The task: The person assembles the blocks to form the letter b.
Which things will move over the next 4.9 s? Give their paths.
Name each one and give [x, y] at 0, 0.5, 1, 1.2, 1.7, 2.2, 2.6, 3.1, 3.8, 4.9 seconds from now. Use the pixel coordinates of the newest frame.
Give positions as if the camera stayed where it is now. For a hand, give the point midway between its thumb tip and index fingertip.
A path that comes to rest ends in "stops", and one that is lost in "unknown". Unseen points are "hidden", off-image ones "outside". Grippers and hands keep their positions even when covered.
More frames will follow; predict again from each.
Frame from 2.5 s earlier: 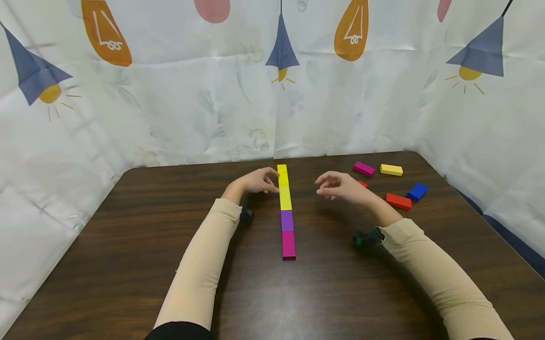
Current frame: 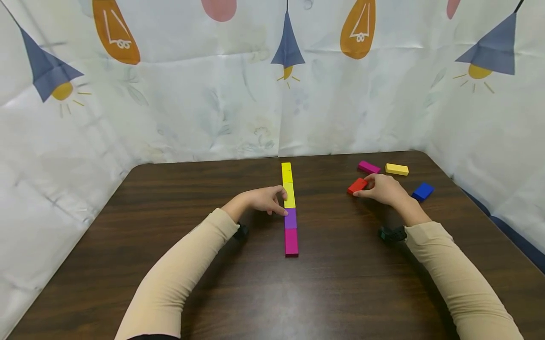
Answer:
red block: [358, 186] [343, 184] [328, 186] [324, 189] [321, 191] [314, 193] [311, 194] stops
right hand: [355, 187] [340, 186] [324, 188] [321, 189] [316, 192] [310, 195] [305, 196] [303, 197] stops

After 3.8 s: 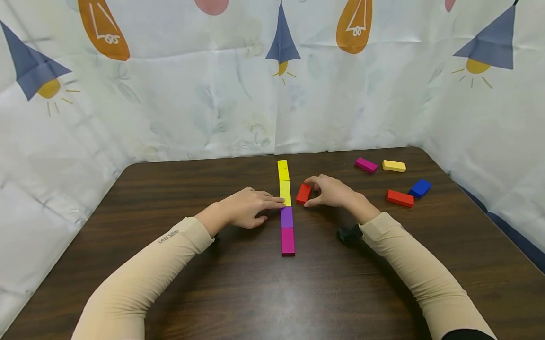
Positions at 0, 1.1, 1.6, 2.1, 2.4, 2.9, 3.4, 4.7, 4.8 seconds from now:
left hand: [266, 213] [270, 211] [270, 211] [274, 200] stops

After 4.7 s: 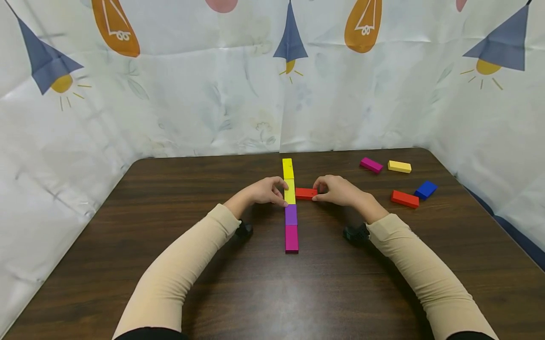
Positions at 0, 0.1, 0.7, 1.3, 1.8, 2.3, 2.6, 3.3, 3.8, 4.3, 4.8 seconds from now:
right hand: [307, 196] [307, 196] [307, 195] [307, 195] [307, 195] [309, 195] [309, 194] [308, 193] [326, 186] [365, 182] [386, 192]

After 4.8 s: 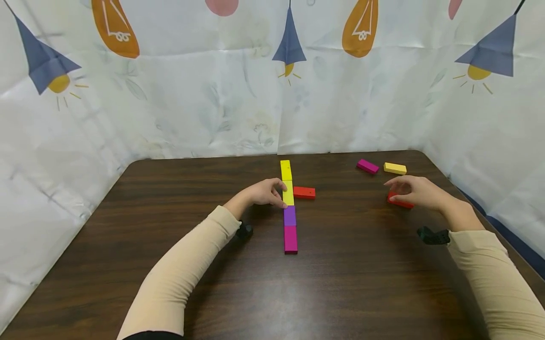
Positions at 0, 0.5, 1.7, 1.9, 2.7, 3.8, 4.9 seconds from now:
red block: [400, 200] [399, 199] [392, 191] [386, 189] [355, 186] [334, 191] [325, 196]
right hand: [383, 193] [391, 198] [383, 191] [377, 190] [346, 187] [324, 190] [315, 197]

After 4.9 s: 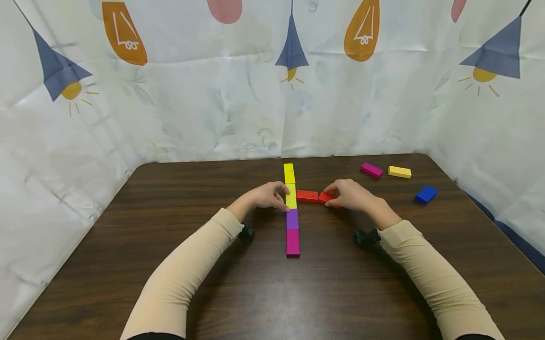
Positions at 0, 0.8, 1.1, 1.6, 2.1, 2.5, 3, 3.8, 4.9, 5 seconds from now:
right hand: [318, 200] [319, 202] [321, 203] [321, 203] [321, 203] [322, 203] [335, 194] [380, 182] [422, 190] [422, 190]

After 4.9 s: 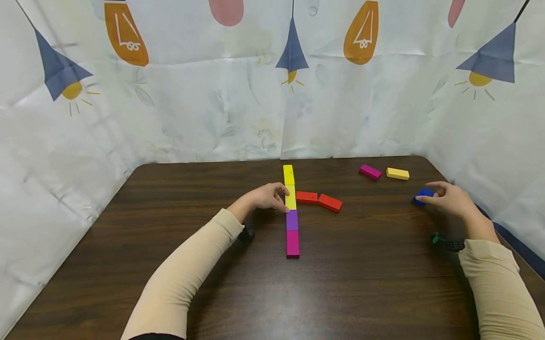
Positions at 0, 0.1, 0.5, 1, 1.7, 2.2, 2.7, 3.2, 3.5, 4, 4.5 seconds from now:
blue block: [422, 196] [422, 196] [423, 196] [423, 196] [418, 193] [408, 188] [399, 188] [382, 191] [374, 193] [363, 201] [355, 211]
right hand: [420, 191] [420, 191] [423, 195] [423, 197] [415, 193] [404, 189] [394, 190] [375, 194] [367, 197] [356, 203] [348, 213]

